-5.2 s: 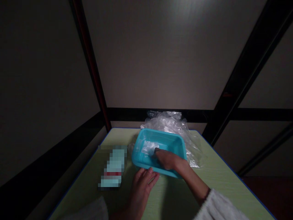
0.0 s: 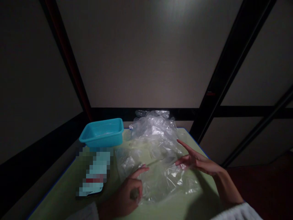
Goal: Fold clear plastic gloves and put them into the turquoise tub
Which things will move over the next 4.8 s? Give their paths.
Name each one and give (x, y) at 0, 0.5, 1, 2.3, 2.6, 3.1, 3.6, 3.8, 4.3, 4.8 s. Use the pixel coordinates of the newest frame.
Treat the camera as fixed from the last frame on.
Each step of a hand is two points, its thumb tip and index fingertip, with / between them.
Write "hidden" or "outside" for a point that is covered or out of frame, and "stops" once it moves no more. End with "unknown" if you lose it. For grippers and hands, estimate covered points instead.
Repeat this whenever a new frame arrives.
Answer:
clear plastic glove: (163, 180) (155, 188) (158, 181) (160, 196) (163, 199) (164, 198) (157, 183) (157, 186) (155, 185) (155, 184)
left hand: (135, 199)/(141, 202) (139, 171)/(140, 170) (139, 175)/(136, 166) (133, 186)/(139, 186) (146, 203)/(154, 179) (148, 217)/(154, 175) (141, 188)/(140, 162) (141, 191)/(148, 170) (145, 195)/(153, 185) (150, 200)/(153, 202)
right hand: (197, 162)/(177, 141) (177, 178)/(165, 162) (172, 159)/(169, 153) (163, 175)/(159, 179) (156, 176)/(150, 158) (167, 156)/(164, 148) (160, 176)/(158, 176) (161, 206)/(154, 192) (162, 199)/(156, 203) (160, 193)/(154, 192)

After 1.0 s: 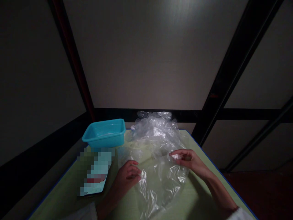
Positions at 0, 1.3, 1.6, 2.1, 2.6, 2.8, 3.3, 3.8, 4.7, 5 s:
clear plastic glove: (159, 183) (160, 200) (163, 202) (165, 200) (158, 186) (158, 188) (156, 187) (156, 186) (160, 188) (163, 195)
left hand: (140, 177)/(138, 167) (134, 187)/(140, 187) (147, 206)/(155, 181) (149, 219)/(155, 177) (142, 189)/(142, 163) (142, 193)/(149, 171) (145, 197)/(154, 187) (150, 203)/(153, 205) (150, 199)/(151, 202) (151, 211)/(155, 211)
right hand: (174, 161)/(171, 156) (164, 177)/(160, 181) (157, 178)/(151, 160) (168, 158)/(166, 150) (162, 178)/(159, 178) (161, 209)/(155, 195) (163, 202)/(157, 206) (161, 196)/(155, 195) (176, 194)/(166, 173) (174, 186)/(174, 187)

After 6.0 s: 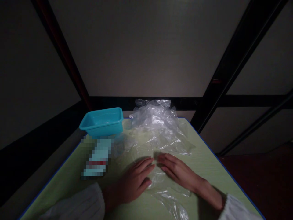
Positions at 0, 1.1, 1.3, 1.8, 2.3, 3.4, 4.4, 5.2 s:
clear plastic glove: (163, 179) (163, 180) (163, 180) (161, 178) (159, 178) (157, 177) (159, 178) (152, 180)
left hand: (147, 181)/(156, 167) (147, 185)/(155, 164) (147, 190)/(155, 165) (144, 182)/(152, 177) (141, 203)/(151, 202) outside/(163, 205) (142, 190)/(153, 172) (131, 157)/(137, 149)
right hand: (161, 169)/(155, 164) (166, 166)/(164, 149) (171, 148)/(168, 141) (173, 184)/(170, 176) outside outside/(154, 193) (184, 173)/(176, 164) (157, 157)/(151, 154)

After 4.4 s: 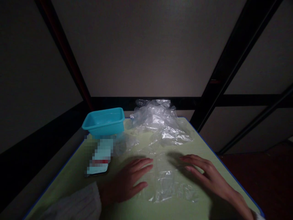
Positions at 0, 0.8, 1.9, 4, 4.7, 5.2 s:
clear plastic glove: (161, 174) (154, 177) (155, 178) (155, 190) (151, 183) (152, 179)
left hand: (145, 186)/(155, 169) (133, 156)/(139, 147) (138, 161)/(152, 157) (128, 213)/(145, 205) (140, 169)/(152, 161) (141, 179)/(150, 157)
right hand: (185, 169)/(177, 161) (158, 155)/(153, 152) (167, 156)/(154, 141) (177, 169)/(165, 158) (185, 165)/(167, 152) (161, 172)/(154, 157)

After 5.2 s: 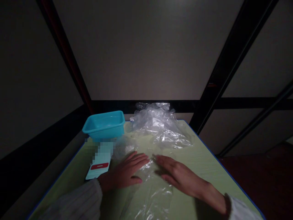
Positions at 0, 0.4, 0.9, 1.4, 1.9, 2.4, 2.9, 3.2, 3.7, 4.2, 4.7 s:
clear plastic glove: (152, 183) (154, 186) (157, 188) (158, 193) (157, 191) (158, 192) (157, 191) (158, 191) (158, 190) (159, 190) (161, 190)
left hand: (141, 183)/(150, 161) (140, 194)/(146, 155) (138, 193)/(147, 188) (140, 209)/(148, 194) outside/(150, 193) (141, 195)/(148, 189) (140, 194)/(148, 192) (143, 197)/(152, 190) (148, 199)/(155, 191) (146, 193)/(152, 191) (144, 187)/(150, 187)
right hand: (162, 176)/(155, 160) (165, 204)/(155, 175) (181, 212)/(165, 183) outside/(152, 214) outside/(158, 201) outside/(160, 201) (175, 212)/(163, 199) (174, 213)/(162, 195) (175, 211)/(163, 195) (178, 208)/(165, 196) (184, 209)/(172, 195)

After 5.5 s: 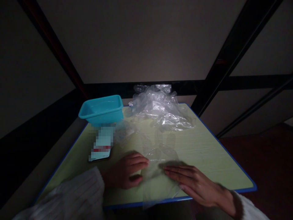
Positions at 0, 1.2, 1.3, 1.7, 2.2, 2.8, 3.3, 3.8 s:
clear plastic glove: (160, 167) (160, 150) stops
left hand: (140, 174)/(150, 167) (144, 160)/(143, 166) (145, 158)/(143, 165) (145, 155)/(145, 162) (144, 154)/(147, 151) (143, 156)/(144, 139) (154, 182)/(162, 158) (154, 184)/(161, 158)
right hand: (177, 188)/(163, 175) (171, 141)/(168, 150) (174, 141)/(169, 144) (178, 161)/(177, 145) (176, 155)/(175, 149) (176, 154)/(175, 144) (177, 156)/(174, 145) (183, 154)/(179, 148)

